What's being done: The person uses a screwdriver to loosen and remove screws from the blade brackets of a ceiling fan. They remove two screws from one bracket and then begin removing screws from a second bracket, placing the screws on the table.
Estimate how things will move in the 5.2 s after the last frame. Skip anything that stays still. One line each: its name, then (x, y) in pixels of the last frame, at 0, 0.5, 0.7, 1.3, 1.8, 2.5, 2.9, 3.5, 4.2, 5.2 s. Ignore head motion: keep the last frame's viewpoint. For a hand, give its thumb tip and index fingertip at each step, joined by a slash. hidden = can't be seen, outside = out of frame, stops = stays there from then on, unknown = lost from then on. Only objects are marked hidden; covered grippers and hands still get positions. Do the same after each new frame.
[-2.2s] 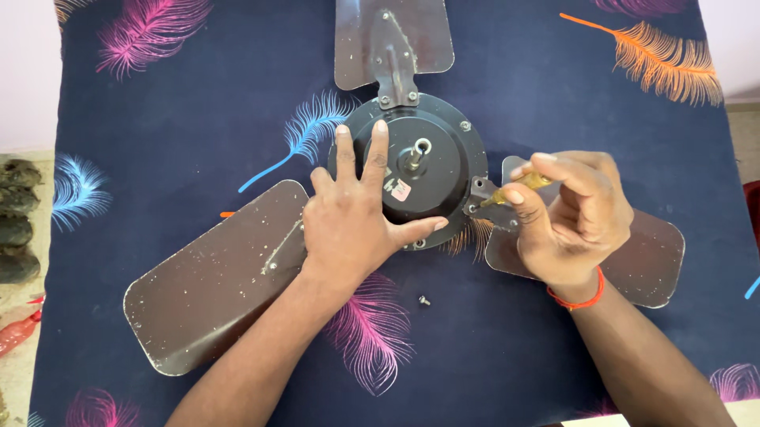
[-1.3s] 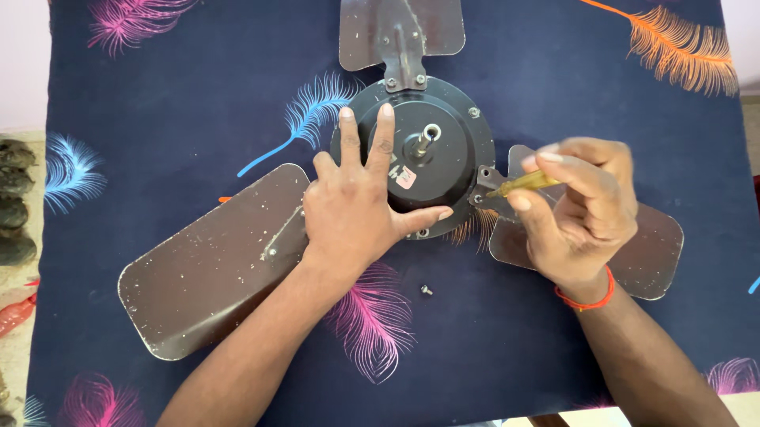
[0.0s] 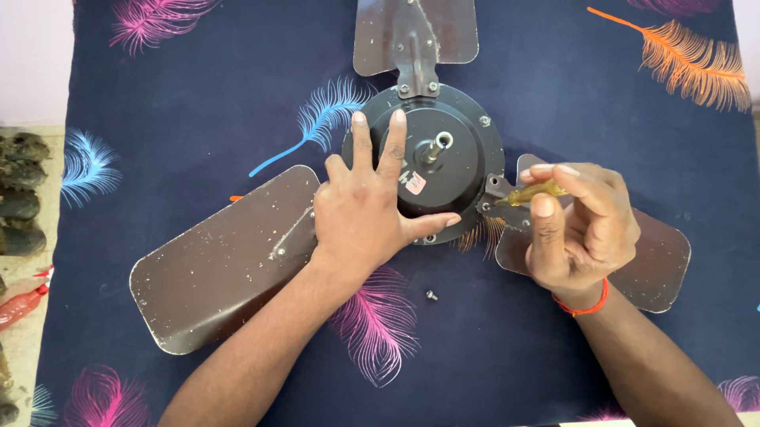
right hand: (528, 197)/(561, 172) (523, 190)/(566, 180) (526, 192)/(569, 182) (545, 188)/(571, 174) (533, 195)/(567, 169) (526, 198)/(556, 170) (539, 201)/(554, 173) (536, 205)/(556, 175) (542, 184)/(570, 156) (542, 186)/(566, 156)

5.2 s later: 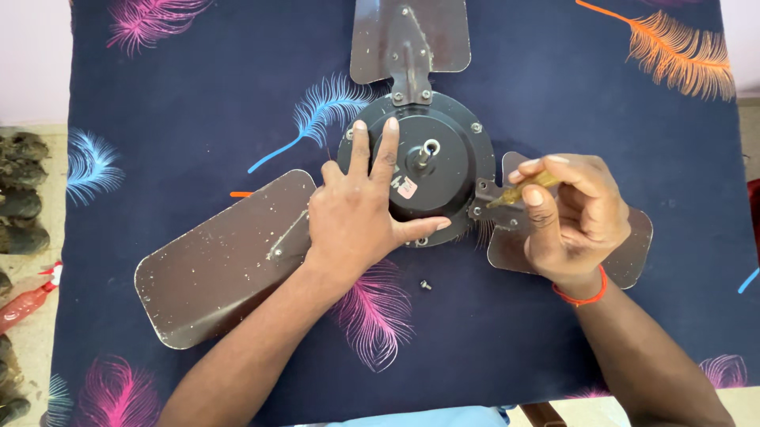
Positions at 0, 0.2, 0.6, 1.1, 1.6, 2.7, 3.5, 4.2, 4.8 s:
yellow-handled screwdriver: (522, 189) (518, 186) (523, 188) (522, 190) (520, 185) (518, 187) (523, 185) (528, 188) (561, 190)
small silver screw: (477, 211) (476, 210) (476, 211) (476, 209) (476, 205) (476, 211) (480, 209) (480, 209) (427, 279)
right hand: (527, 189)/(551, 160) (513, 187)/(539, 158) (531, 188)/(559, 163) (516, 189)/(548, 165) (520, 187)/(548, 161) (517, 194)/(547, 159) (513, 192)/(547, 158) (528, 194)/(555, 163) (517, 188)/(527, 159)

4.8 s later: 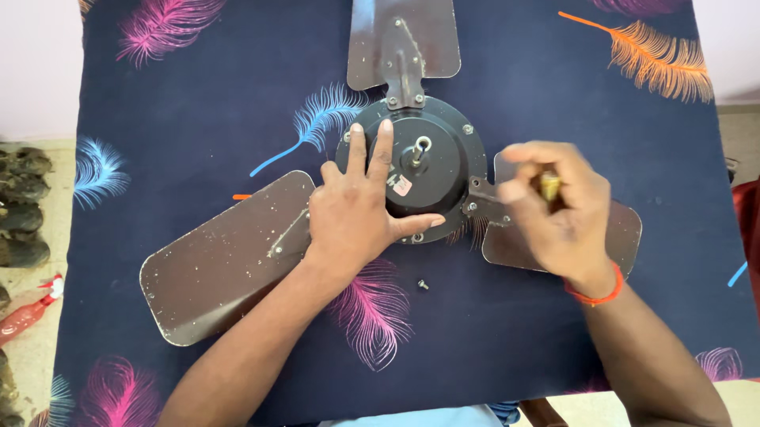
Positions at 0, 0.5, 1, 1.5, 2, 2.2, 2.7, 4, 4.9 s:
yellow-handled screwdriver: (547, 186) (499, 225) (503, 217) (541, 215) (542, 190) (542, 181) (557, 150) (519, 95) (515, 101)
brown metal fan blade: (564, 221) (564, 221) (561, 220) (594, 194) (554, 129) (575, 159) stops
small silver screw: (418, 98) (418, 98) (418, 98) (418, 98) (418, 98) (418, 98) (461, 123) (474, 142) (475, 142)
left hand: (439, 224)/(381, 120) (438, 224)/(382, 119) (439, 226)/(381, 119) (439, 227)/(381, 118) (436, 228)/(382, 118) (434, 229)/(383, 117) (431, 238)/(394, 129) (439, 233)/(413, 128) (439, 232)/(412, 128)
right hand: (505, 185)/(514, 157) (461, 244)/(463, 227) (465, 249)/(475, 190) (520, 225)/(508, 174) (550, 221)/(511, 185) (503, 181)/(503, 147) (527, 157)/(532, 130) (519, 86)/(546, 56) (522, 94)/(538, 58)

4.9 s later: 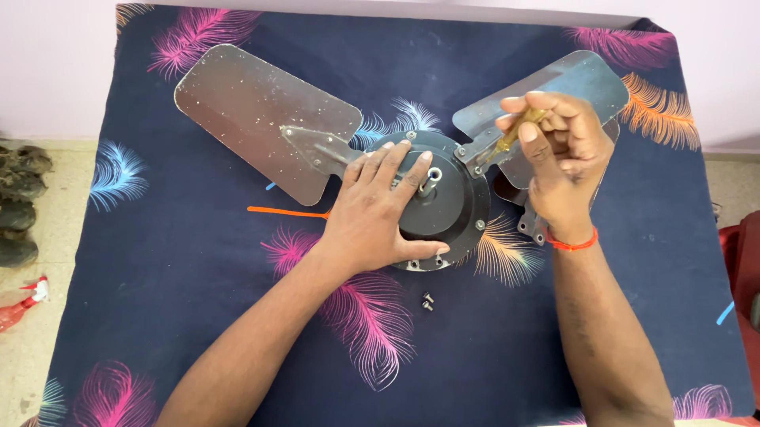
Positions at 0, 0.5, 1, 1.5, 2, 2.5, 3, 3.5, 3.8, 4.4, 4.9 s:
right hand: (521, 128)/(533, 100) (509, 128)/(523, 105) (513, 120)/(525, 105) (522, 124)/(534, 101) (513, 129)/(526, 116) (515, 134)/(530, 108) (520, 135)/(536, 107) (516, 125)/(529, 113) (511, 134)/(527, 114) (513, 142)/(523, 122) (515, 123)/(527, 111)

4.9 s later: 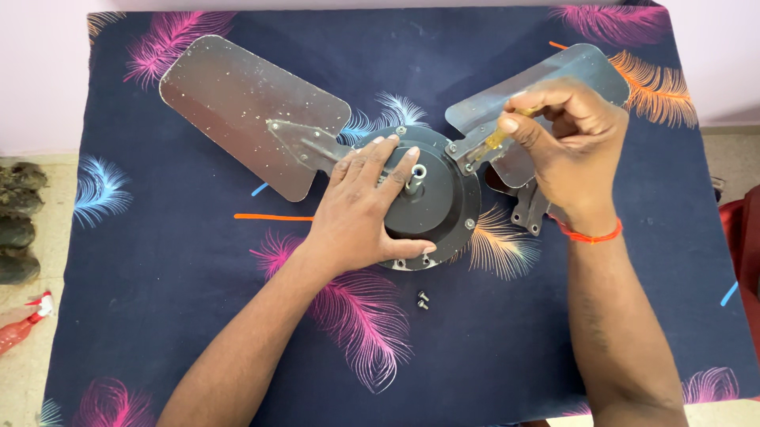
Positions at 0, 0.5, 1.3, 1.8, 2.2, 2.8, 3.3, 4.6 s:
right hand: (500, 112)/(512, 99) (506, 121)/(518, 99) (514, 124)/(520, 104) (493, 120)/(507, 98) (495, 118)/(511, 103) (506, 127)/(518, 106) (497, 125)/(508, 100) (500, 127)/(513, 105)

